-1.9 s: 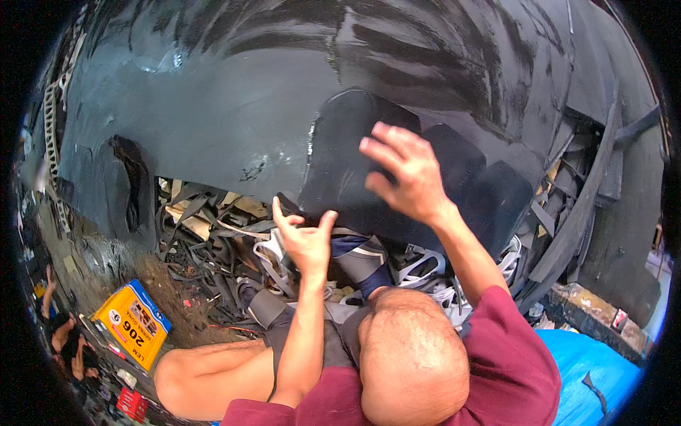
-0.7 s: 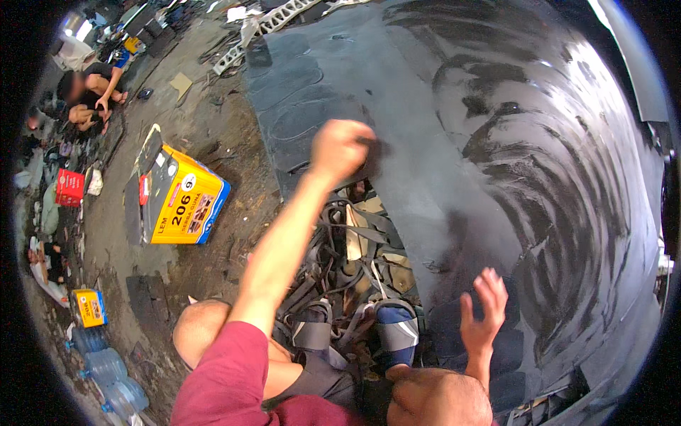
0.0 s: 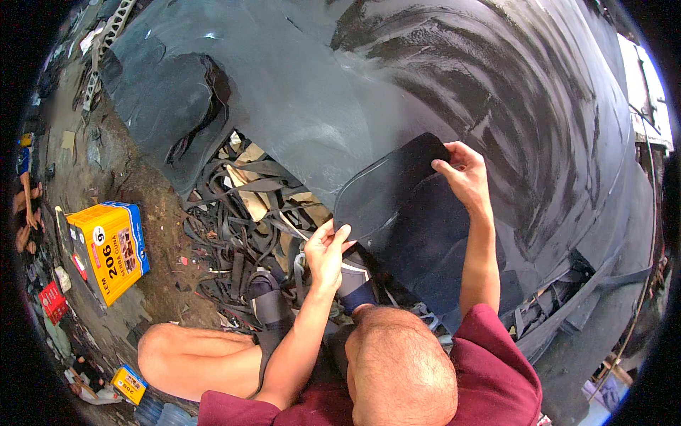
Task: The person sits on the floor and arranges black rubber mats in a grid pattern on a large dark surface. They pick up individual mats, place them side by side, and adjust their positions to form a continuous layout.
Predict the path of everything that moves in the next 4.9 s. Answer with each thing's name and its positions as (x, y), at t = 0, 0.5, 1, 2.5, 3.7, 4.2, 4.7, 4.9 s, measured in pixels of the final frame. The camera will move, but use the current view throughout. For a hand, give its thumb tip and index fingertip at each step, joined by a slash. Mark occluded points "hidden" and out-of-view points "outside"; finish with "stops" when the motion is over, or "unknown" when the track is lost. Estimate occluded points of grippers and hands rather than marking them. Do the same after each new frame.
narrow black rubber sole piece: (388, 186) (394, 186) (353, 189) stops
black rubber mat: hidden hidden (181, 94) (347, 121) (327, 132) stops
narrow black rubber sole piece: hidden hidden hidden hidden (172, 91) (261, 47) (296, 75) (359, 97)
left hand: (348, 226)/(342, 217) (350, 219)/(341, 219) (236, 161)/(232, 158) (317, 183)/(299, 173) (160, 117)/(148, 120) (206, 97)/(190, 94) (242, 124)/(232, 116) (204, 133)/(196, 130)
right hand: (434, 163)/(438, 150) (437, 161)/(442, 153) (448, 170)/(445, 143) (395, 115)/(404, 93) (339, 227)/(343, 187) outside (341, 47)/(341, 24) (399, 77)/(389, 53)

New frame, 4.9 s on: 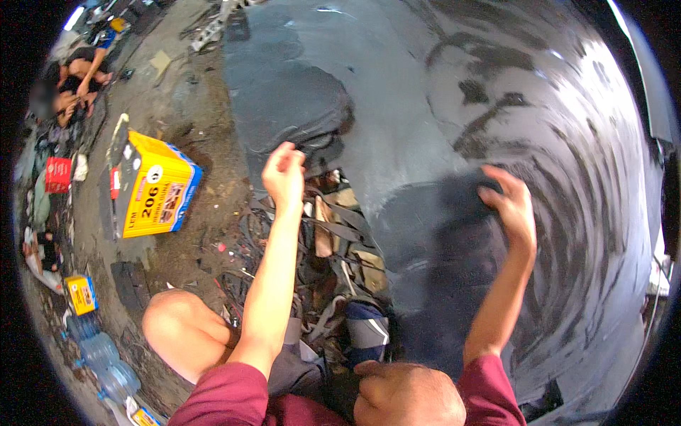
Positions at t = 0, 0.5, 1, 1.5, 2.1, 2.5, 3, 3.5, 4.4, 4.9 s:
stack of black rubber mats: (296, 112) (296, 112) (296, 112) (296, 112) (288, 109) (286, 98) (285, 105) (285, 104) (271, 108) (241, 129)
narrow black rubber sole piece: (447, 197) hidden hidden hidden hidden hidden hidden (496, 272) (434, 143) (434, 143)
black rubber mat: hidden (325, 102) (404, 135) (395, 142) (408, 147) stops
black rubber mat: hidden hidden hidden hidden hidden hidden hidden hidden outside (355, 48)
left hand: (299, 153)/(291, 144) (339, 117)/(333, 113) (354, 151)/(344, 147) (347, 167)/(338, 163) (258, 119)/(243, 127) (260, 103)/(238, 96) (254, 111)/(235, 116) (252, 116)/(236, 112) (315, 85)/(306, 83) (320, 117)/(312, 118)
right hand: (485, 196)/(484, 171) (500, 237)/(515, 216) (446, 134)/(454, 117) (435, 141)/(442, 126) (459, 285)/(453, 256) (461, 314)/(479, 272) (457, 306)/(471, 299) (481, 281)/(490, 282) outside (401, 63)/(405, 49)

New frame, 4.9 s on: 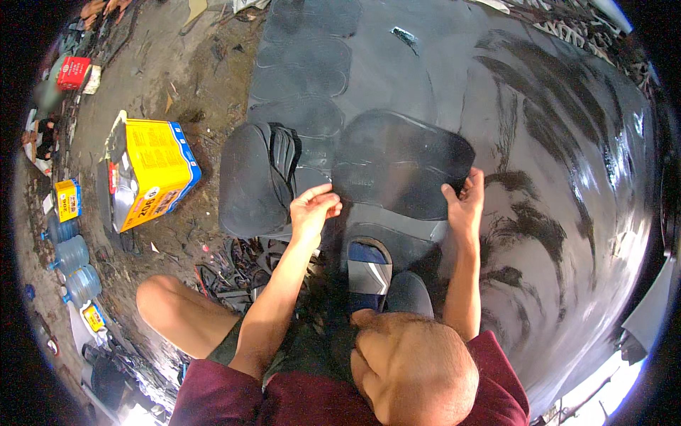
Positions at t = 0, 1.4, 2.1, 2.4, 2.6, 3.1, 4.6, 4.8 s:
black rubber mat: (402, 165) (402, 189) stops
black rubber mat: hidden (232, 181) (389, 212) (402, 100) (407, 115) (404, 113) (425, 88) (425, 88)
left hand: (335, 196)/(330, 184) (240, 195)/(222, 188) (322, 229)/(332, 172) (346, 103)/(339, 92) (356, 118)/(347, 102) (355, 119)/(349, 110) (366, 231)/(362, 199) (387, 219)/(381, 196)
right hand: (444, 185)/(460, 167) (358, 210)/(353, 180) (462, 206)/(469, 179) (452, 100)/(458, 92) (446, 118)/(451, 113) (440, 113)/(448, 109) (402, 300)/(416, 266) (409, 302)/(421, 267)

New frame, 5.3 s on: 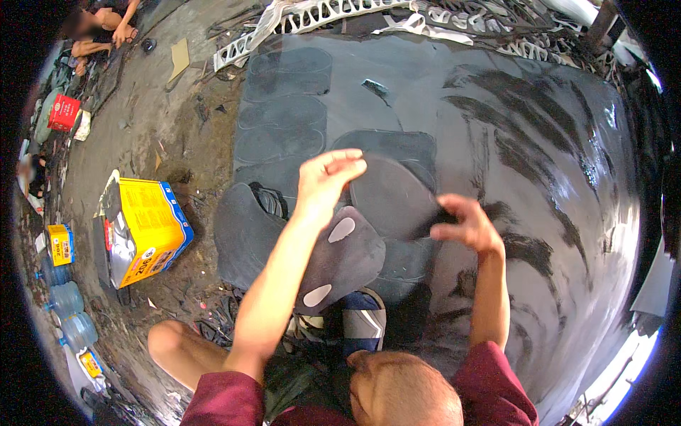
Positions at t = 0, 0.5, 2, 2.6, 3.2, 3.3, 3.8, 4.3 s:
narrow black rubber sole piece: (394, 197) (398, 83) (371, 117) stops
black mat with white ovals: (338, 261) (338, 261) (338, 261) (364, 271) (391, 60) (387, 41) (371, 75) (380, 83)
left hand: (363, 167)/(359, 154) (360, 107)/(354, 103) (324, 123)/(317, 115) (358, 294)/(366, 279) (337, 92)/(330, 80) (339, 67)/(320, 58) (324, 92)/(318, 86) (351, 109)/(334, 96)
right hand: (432, 235)/(432, 206) (404, 133)/(412, 111) (405, 120)/(421, 103) (373, 263)/(380, 245) (438, 74)/(454, 54) (438, 65)/(453, 47) (406, 89)/(419, 76) (345, 91)/(342, 77)

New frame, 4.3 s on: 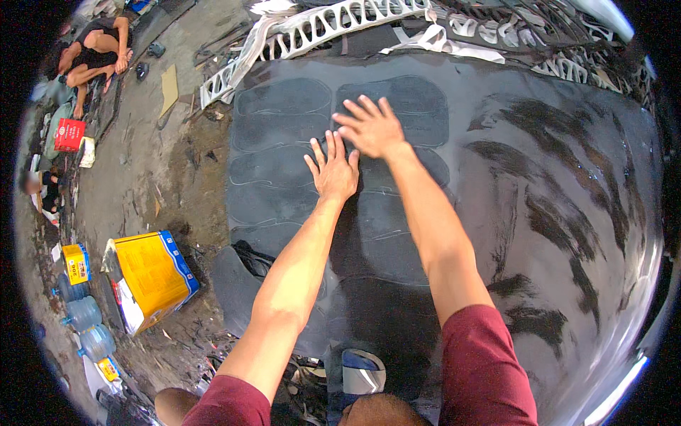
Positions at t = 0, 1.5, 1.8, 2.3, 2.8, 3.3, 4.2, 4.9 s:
stack of black rubber mats: (239, 282) (382, 417) (374, 386) (386, 425) stops
left hand: (358, 150)/(338, 132) (329, 402)/(330, 386) (371, 386)/(362, 365) outside outside outside (350, 343)/(340, 321) (354, 369)/(349, 355)
right hand: (349, 130)/(346, 110) outside/(416, 421) outside/(399, 425) outside outside outside outside outside

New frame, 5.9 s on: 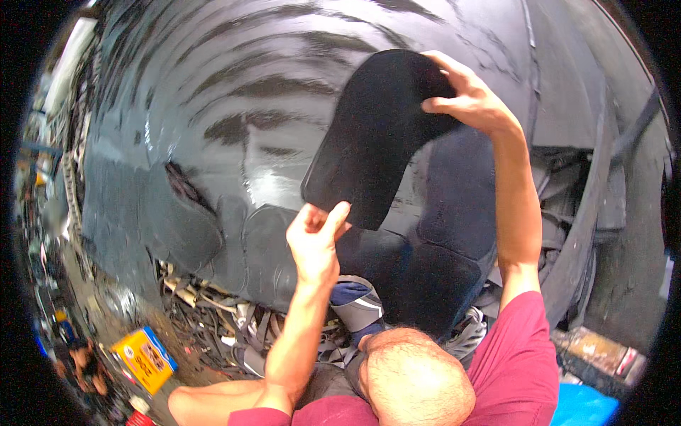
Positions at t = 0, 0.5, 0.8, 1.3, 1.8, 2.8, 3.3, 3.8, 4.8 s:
black rubber mat: (372, 133) (383, 162) (385, 161) (382, 151) stops
black rubber mat: hidden hidden hidden hidden (182, 218) (168, 345) (287, 143) (291, 142) (271, 137)
left hand: (341, 206)/(331, 208) (361, 219)/(341, 214) (363, 216)/(341, 211) (185, 223)/(170, 226) (169, 233)/(162, 240) (132, 247)/(128, 252) (287, 207)/(274, 203) (294, 202)/(276, 203) (149, 247)/(146, 254)
right hand: (429, 108)/(415, 66) (404, 117)/(385, 91) (406, 118)/(389, 92) (354, 182)/(354, 146) (307, 240)/(299, 214) (275, 260)/(252, 255) (319, 93)/(314, 67) (317, 95)/(309, 74) (253, 196)/(235, 178)

